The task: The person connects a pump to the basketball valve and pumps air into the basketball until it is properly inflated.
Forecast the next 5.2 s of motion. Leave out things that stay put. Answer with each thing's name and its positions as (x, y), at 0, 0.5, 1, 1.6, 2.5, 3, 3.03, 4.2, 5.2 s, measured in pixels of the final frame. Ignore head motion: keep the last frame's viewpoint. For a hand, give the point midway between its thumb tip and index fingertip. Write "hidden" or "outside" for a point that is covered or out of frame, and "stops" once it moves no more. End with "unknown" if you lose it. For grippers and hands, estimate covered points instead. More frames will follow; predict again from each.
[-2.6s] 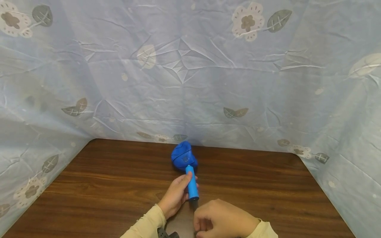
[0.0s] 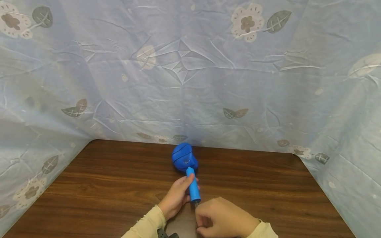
right hand: (200, 228) (199, 229) (199, 209) (200, 221) (198, 210) (197, 225) (197, 227) (196, 218) (197, 217)

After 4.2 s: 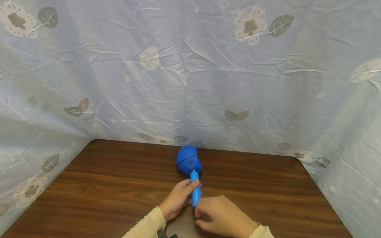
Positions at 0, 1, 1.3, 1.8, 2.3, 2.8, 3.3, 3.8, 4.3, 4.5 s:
right hand: (197, 219) (197, 218) (198, 216) (197, 235) (196, 232) (197, 215) (197, 232) (195, 232) (198, 212) (198, 215)

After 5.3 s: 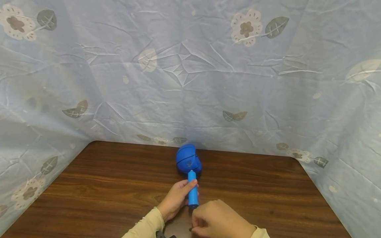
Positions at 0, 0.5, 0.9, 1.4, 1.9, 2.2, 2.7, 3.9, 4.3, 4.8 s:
right hand: (193, 229) (195, 217) (191, 233) outside (195, 217) (193, 220) outside (194, 221) (193, 229) outside

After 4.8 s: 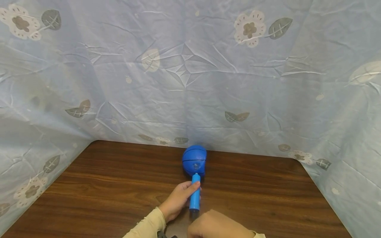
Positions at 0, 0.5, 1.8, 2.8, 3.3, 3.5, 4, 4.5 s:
right hand: outside (193, 222) (187, 237) (192, 225) outside (191, 232) (195, 218) (192, 234)

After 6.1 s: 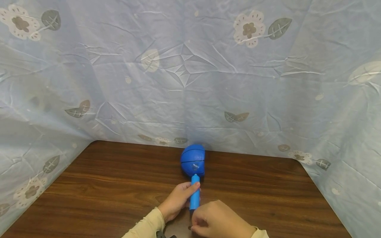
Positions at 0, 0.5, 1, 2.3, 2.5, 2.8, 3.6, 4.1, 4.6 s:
right hand: (192, 227) outside (195, 218) (194, 227) (195, 220) (194, 221) outside (193, 220) (192, 232)

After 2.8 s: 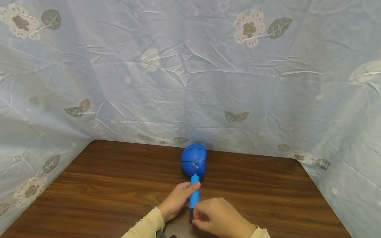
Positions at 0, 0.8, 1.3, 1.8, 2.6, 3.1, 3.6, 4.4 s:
right hand: (194, 220) outside (193, 219) (192, 232) (192, 224) (192, 222) outside (193, 218)

